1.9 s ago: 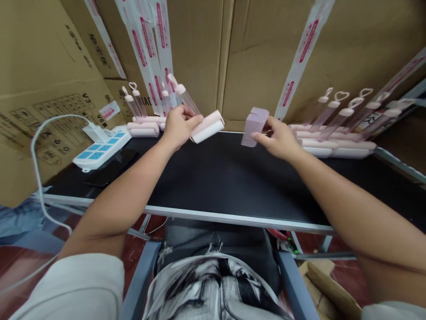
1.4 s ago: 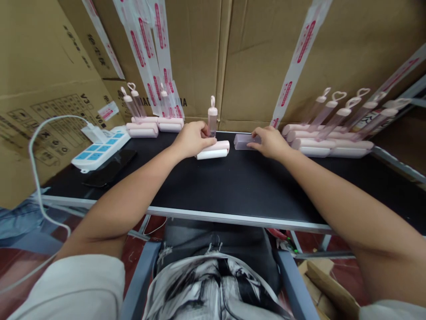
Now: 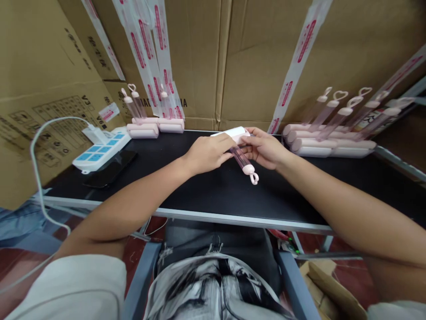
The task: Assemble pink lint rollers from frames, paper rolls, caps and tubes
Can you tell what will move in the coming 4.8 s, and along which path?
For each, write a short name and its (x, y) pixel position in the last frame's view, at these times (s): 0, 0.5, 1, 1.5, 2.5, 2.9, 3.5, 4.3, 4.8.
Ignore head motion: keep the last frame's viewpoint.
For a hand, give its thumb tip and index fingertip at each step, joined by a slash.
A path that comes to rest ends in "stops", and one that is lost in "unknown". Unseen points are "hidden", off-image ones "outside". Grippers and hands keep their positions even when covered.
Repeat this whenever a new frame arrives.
pink lint roller frame: (240, 140) (228, 161) (225, 172) (228, 170) stops
white paper roll: (230, 134) (221, 153) (230, 157) (224, 160) (221, 146) (222, 141) (225, 144) (227, 139) (232, 136)
round pink end cap: hidden hidden hidden hidden hidden (235, 149) (239, 146) (243, 153) (243, 153)
translucent purple handle tube: (240, 158) (244, 175) (234, 191) (239, 189) (237, 184) stops
pink heart-loop cap: (252, 174) (260, 191) (245, 215) (254, 210) (251, 203) stops
left hand: (232, 157)/(237, 150) (234, 145)/(232, 138) (238, 161)/(235, 161) (237, 151)/(234, 155) (221, 141)/(213, 132) (218, 134)/(208, 128) (219, 140)/(211, 137) (220, 131)/(209, 132) (222, 125)/(217, 138)
right hand: (237, 140)/(241, 133) (235, 156)/(232, 138) (236, 164)/(238, 154) (239, 161)/(237, 152) (237, 157)/(233, 159) (232, 155)/(229, 153) (235, 149)/(232, 146) (240, 147)/(236, 134) (246, 129)/(245, 124)

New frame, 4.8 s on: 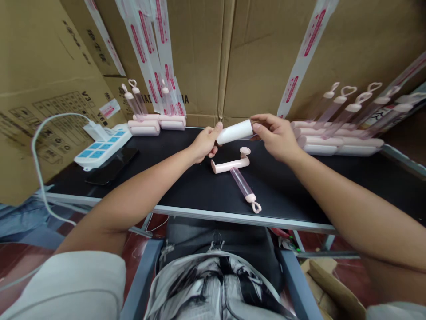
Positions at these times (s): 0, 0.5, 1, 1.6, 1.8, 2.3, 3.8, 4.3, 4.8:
pink lint roller frame: (230, 164) (230, 164) (230, 164) (230, 164) (230, 164) (228, 167) (208, 139) (192, 118) (207, 126)
white paper roll: (235, 132) (249, 124) (256, 134) (275, 129) (274, 128) (279, 125) stops
round pink end cap: (219, 141) (221, 144) (222, 146) (229, 151) (230, 151) (230, 150) hidden (245, 146) (245, 146)
translucent purple handle tube: (241, 182) (241, 182) (241, 182) (241, 182) (241, 182) (241, 182) (235, 146) (216, 112) (225, 123)
pink heart-loop cap: (254, 203) (254, 203) (254, 203) (254, 203) (254, 203) (254, 203) (254, 148) (294, 111) (261, 138)
left hand: (224, 122)/(219, 135) (225, 124)/(219, 136) (221, 147)/(224, 147) (221, 152)/(231, 151) (221, 152)/(233, 150) (213, 145)/(225, 146) (224, 147)/(232, 140) (200, 99)/(211, 108) (214, 120)/(220, 118)
right hand: (249, 126)/(248, 120) (251, 127)/(255, 108) (255, 131)/(256, 119) (272, 127)/(278, 116) (275, 121)/(280, 108) (233, 156)/(225, 155) (246, 150)/(246, 153) (277, 115)/(285, 107) (257, 139)/(258, 140)

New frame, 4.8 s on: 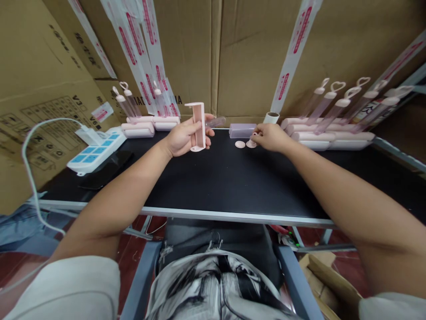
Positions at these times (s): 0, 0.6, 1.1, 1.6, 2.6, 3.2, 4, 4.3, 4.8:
pink lint roller frame: (199, 126) (215, 138) (198, 114) (206, 120) (253, 130) (251, 137) (239, 137) stops
translucent purple handle tube: (216, 123) (233, 139) (255, 114) (247, 129) (286, 99) (266, 113) (247, 129) stops
left hand: (206, 120)/(212, 118) (220, 140)/(227, 138) (208, 108)/(209, 111) (215, 115)/(211, 118) (241, 129)/(244, 128) (240, 135)/(244, 126) (208, 133)/(213, 130) (209, 134)/(214, 131) (183, 104)/(171, 103)
right hand: (252, 137)/(252, 139) (231, 149)/(225, 137) (252, 118)/(254, 119) (241, 136)/(247, 137) (274, 97)/(273, 102) (255, 120)/(258, 112) (242, 137)/(245, 122) (243, 132)/(249, 116) (256, 115)/(265, 99)

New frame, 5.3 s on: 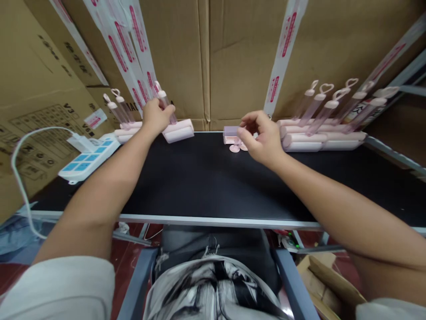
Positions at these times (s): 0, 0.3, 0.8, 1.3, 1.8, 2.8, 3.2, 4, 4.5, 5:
pink lint roller frame: (177, 127) (205, 142) (200, 141) (182, 128) (163, 115) (207, 158) (202, 163) (185, 165) (173, 167) (173, 167)
translucent purple roller cover: (179, 135) (208, 155) (212, 153) (200, 129) (195, 134) (199, 134) stops
white paper roll: (179, 134) (207, 153) (206, 150) (180, 134) (157, 120) (199, 160) (199, 165) (208, 151) (210, 156) (210, 157)
translucent purple handle tube: (168, 109) (189, 123) (172, 127) (151, 120) (131, 112) hidden hidden hidden hidden hidden
pink heart-loop cap: (160, 91) (173, 97) (147, 115) (121, 111) (99, 107) hidden hidden hidden hidden hidden
left hand: (174, 107)/(165, 111) (193, 111)/(188, 122) (207, 131)/(205, 135) unknown
right hand: (234, 131)/(240, 124) (214, 152)/(216, 139) (214, 151)/(222, 138) (197, 136)/(195, 116) (188, 132)/(188, 125) (198, 175)/(202, 157) (199, 177)/(202, 160) (208, 158)/(214, 150) (215, 165)/(213, 152) (216, 166)/(212, 153)

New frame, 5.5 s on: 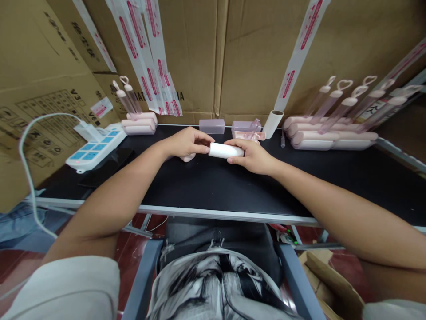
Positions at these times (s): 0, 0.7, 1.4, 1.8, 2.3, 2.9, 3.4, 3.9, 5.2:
pink lint roller frame: (188, 157) (188, 157) (188, 157) (188, 157) (188, 157) (188, 157) (188, 157) (169, 149) (228, 138)
white paper roll: (226, 151) (224, 154) (224, 155) (223, 153) (219, 159) (219, 159) (204, 108) (190, 124) (186, 121)
round pink end cap: (210, 149) (208, 152) (206, 153) (206, 152) (199, 148) stops
round pink end cap: hidden (240, 156) (240, 157) (242, 154) (243, 144) (210, 142) (216, 144) stops
translucent purple handle tube: hidden hidden hidden hidden (164, 159) hidden hidden (162, 158) (209, 138)
left hand: (208, 153)/(215, 146) (205, 157)/(213, 151) (205, 157)/(212, 151) (204, 157)/(212, 144) (197, 151)/(196, 150) (199, 148)/(204, 149) (193, 148)/(202, 144) (170, 141)/(165, 140) (223, 149)/(208, 144)
right hand: (227, 161)/(222, 148) (240, 165)/(226, 151) (239, 160)/(229, 156) (242, 159)/(230, 148) (244, 145)/(248, 145) (208, 143)/(213, 146) (200, 102)/(203, 90) (186, 119)/(190, 110) (231, 138)/(223, 136)

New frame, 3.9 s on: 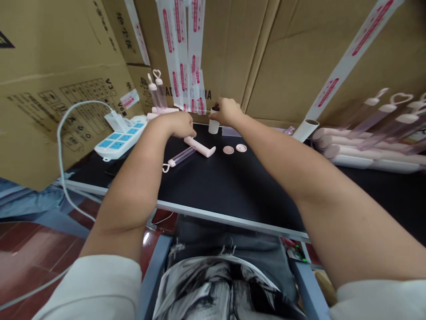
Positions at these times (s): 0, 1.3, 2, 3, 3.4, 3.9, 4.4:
pink lint roller frame: (199, 147) (310, 146) hidden (231, 136) (233, 137) (246, 139) (246, 139)
translucent purple handle tube: (184, 155) (252, 141) (229, 101) (228, 157) (226, 155) (229, 152) (252, 151)
pink heart-loop cap: (168, 165) hidden hidden hidden hidden hidden (235, 144)
left hand: (193, 138)/(188, 136) (262, 155)/(239, 146) (235, 106)/(218, 115) (227, 167)/(231, 150) (227, 165)/(229, 149) (227, 162)/(230, 148) (240, 156)/(243, 149)
right hand: (209, 117)/(215, 108) (283, 144)/(262, 140) (349, 100)/(338, 102) (235, 137)/(233, 135) (241, 138)/(235, 138) (244, 144)/(238, 141) (254, 155)/(259, 161)

